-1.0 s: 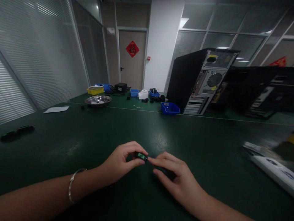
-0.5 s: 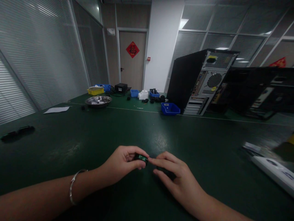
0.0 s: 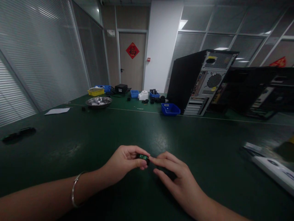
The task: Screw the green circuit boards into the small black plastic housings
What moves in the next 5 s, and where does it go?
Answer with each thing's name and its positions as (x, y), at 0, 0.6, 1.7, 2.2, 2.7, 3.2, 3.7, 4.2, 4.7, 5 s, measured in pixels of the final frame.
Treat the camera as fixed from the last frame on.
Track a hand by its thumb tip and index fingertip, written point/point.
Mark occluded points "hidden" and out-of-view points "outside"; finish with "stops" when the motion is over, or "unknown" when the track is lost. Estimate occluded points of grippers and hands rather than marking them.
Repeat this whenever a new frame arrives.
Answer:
small black plastic housing: (143, 159) (143, 159) (143, 155) (143, 156) (144, 156) (144, 159) (147, 162) (147, 161) (144, 180) (146, 184)
small green circuit board: (143, 157) (143, 158) (142, 154) (143, 156) (142, 154) (144, 158) (147, 161) (147, 159) (149, 171) (150, 180)
left hand: (148, 165)/(151, 157) (148, 164)/(150, 157) (146, 162)/(142, 149) (148, 163)/(152, 152) (146, 161)/(149, 153) (145, 162)/(150, 157) (146, 164)/(151, 158) (147, 163)/(150, 155) (148, 175)/(153, 180) (150, 181)/(161, 177)
right hand: (156, 171)/(147, 158) (155, 172)/(145, 161) (155, 172)/(146, 159) (155, 172)/(144, 163) (157, 168)/(149, 157) (157, 171)/(147, 159) (157, 171)/(147, 159) (158, 169)/(148, 156) (159, 165)/(152, 154) (159, 165)/(152, 156)

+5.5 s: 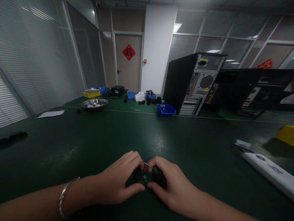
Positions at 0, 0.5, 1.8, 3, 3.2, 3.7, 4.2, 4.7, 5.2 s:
small black plastic housing: (138, 175) (140, 166) (144, 174) (115, 130) (119, 132) (135, 155) (137, 159) stops
small green circuit board: (145, 179) (147, 174) (146, 175) hidden hidden (134, 153) (136, 158) stops
green and black screwdriver: (156, 171) (158, 169) (157, 175) (162, 167) (162, 167) (157, 163) (155, 169) stops
left hand: (144, 190)/(146, 175) (141, 178)/(150, 158) (148, 196)/(152, 164) (116, 128)/(118, 122) (121, 130)/(122, 125) (139, 161)/(145, 155) (140, 164)/(143, 159) (141, 165)/(145, 157) (141, 165)/(145, 156)
right hand: (152, 188)/(148, 176) (150, 181)/(151, 172) (147, 183)/(150, 180) (152, 170)/(151, 164) (152, 169)/(150, 163) (153, 165)/(147, 157) (151, 171)/(141, 159) stops

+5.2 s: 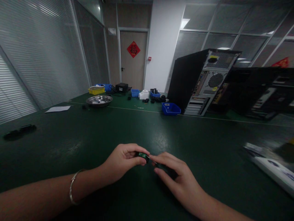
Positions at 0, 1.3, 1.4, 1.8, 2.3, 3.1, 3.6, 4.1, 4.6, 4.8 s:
left hand: (147, 164)/(151, 155) (145, 160)/(149, 151) (146, 161)/(150, 151) (145, 158)/(146, 145) (147, 167)/(151, 147) (145, 161)/(149, 154) (144, 160)/(150, 155) (144, 162)/(151, 157) (143, 160)/(150, 155) (144, 161)/(150, 155)
right hand: (156, 170)/(146, 158) (158, 169)/(150, 153) (157, 171)/(149, 156) (155, 172)/(145, 160) (154, 172)/(145, 160) (155, 170)/(146, 159) (156, 169)/(147, 159) (156, 171)/(147, 161) stops

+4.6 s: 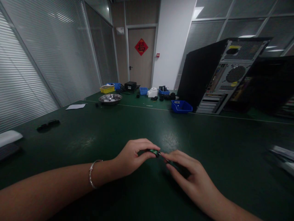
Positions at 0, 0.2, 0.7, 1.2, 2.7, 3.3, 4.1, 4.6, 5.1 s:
small black plastic housing: (155, 153) (155, 154) (155, 154) (155, 154) (156, 174) (154, 159) (160, 162) (161, 167) (161, 164)
small green circuit board: (155, 152) (155, 153) (155, 153) (155, 151) (157, 183) (162, 173) (168, 162) (164, 167) (164, 164)
green and black screwdriver: (173, 165) (173, 165) (173, 165) (173, 164) (176, 159) (173, 166) (179, 166) (177, 171) (178, 170)
left hand: (155, 155)/(161, 151) (155, 156)/(161, 151) (155, 156)/(161, 151) (155, 156)/(161, 150) (164, 182)/(168, 167) (158, 170)/(161, 153) (162, 178)/(163, 156) (166, 187)/(164, 161) (166, 184)/(164, 157)
right hand: (168, 165)/(158, 157) (168, 165)/(158, 157) (169, 166)/(159, 156) (168, 164)/(158, 154) (171, 159)/(164, 150) (173, 179)/(168, 168) (171, 168)/(173, 163) (166, 172)/(169, 169) (166, 170)/(169, 168)

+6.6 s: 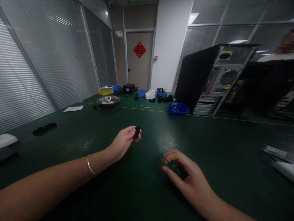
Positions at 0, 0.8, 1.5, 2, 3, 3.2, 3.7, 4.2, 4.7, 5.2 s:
small black plastic housing: (137, 132) (150, 155) (151, 156) (151, 157) (151, 155) (151, 155) (151, 154) (152, 154) (153, 152) (151, 151)
left hand: (137, 130)/(141, 131) (152, 158)/(156, 153) (154, 161)/(157, 155) (154, 163)/(157, 154) (154, 162)/(157, 154) (154, 161)/(157, 153) (154, 160)/(156, 152) (155, 159)/(155, 146) (151, 149)/(161, 146) (153, 155)/(159, 150)
right hand: (166, 167)/(164, 166) (165, 167)/(155, 157) (164, 168)/(155, 157) (164, 167)/(154, 157) (164, 168)/(153, 159) (163, 167)/(152, 157) (164, 167)/(154, 157) (165, 168)/(156, 160) (164, 169)/(153, 156) (166, 164)/(159, 153)

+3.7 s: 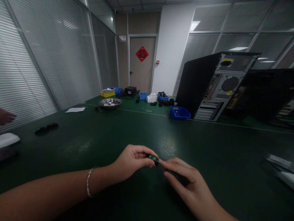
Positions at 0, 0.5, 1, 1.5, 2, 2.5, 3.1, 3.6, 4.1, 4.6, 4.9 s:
small black plastic housing: (153, 160) (154, 159) (155, 158) (152, 156) (152, 163) (152, 161) (152, 163) (152, 161) (153, 161) (153, 193) (151, 183)
left hand: (155, 165)/(158, 157) (157, 165)/(157, 151) (153, 154)/(162, 152) (155, 161)/(160, 155) (155, 169)/(161, 163) (155, 166)/(161, 160) (155, 167)/(161, 163) (156, 166)/(161, 159) (154, 164)/(161, 160) (155, 191)/(168, 194) (162, 201)/(161, 178)
right hand: (166, 173)/(156, 162) (167, 174)/(157, 166) (166, 175)/(155, 161) (168, 171)/(161, 159) (167, 176)/(156, 165) (165, 173)/(155, 164) (166, 174)/(156, 164) (166, 173)/(156, 163) (167, 171)/(158, 161) (167, 168)/(160, 158) (167, 167)/(162, 164)

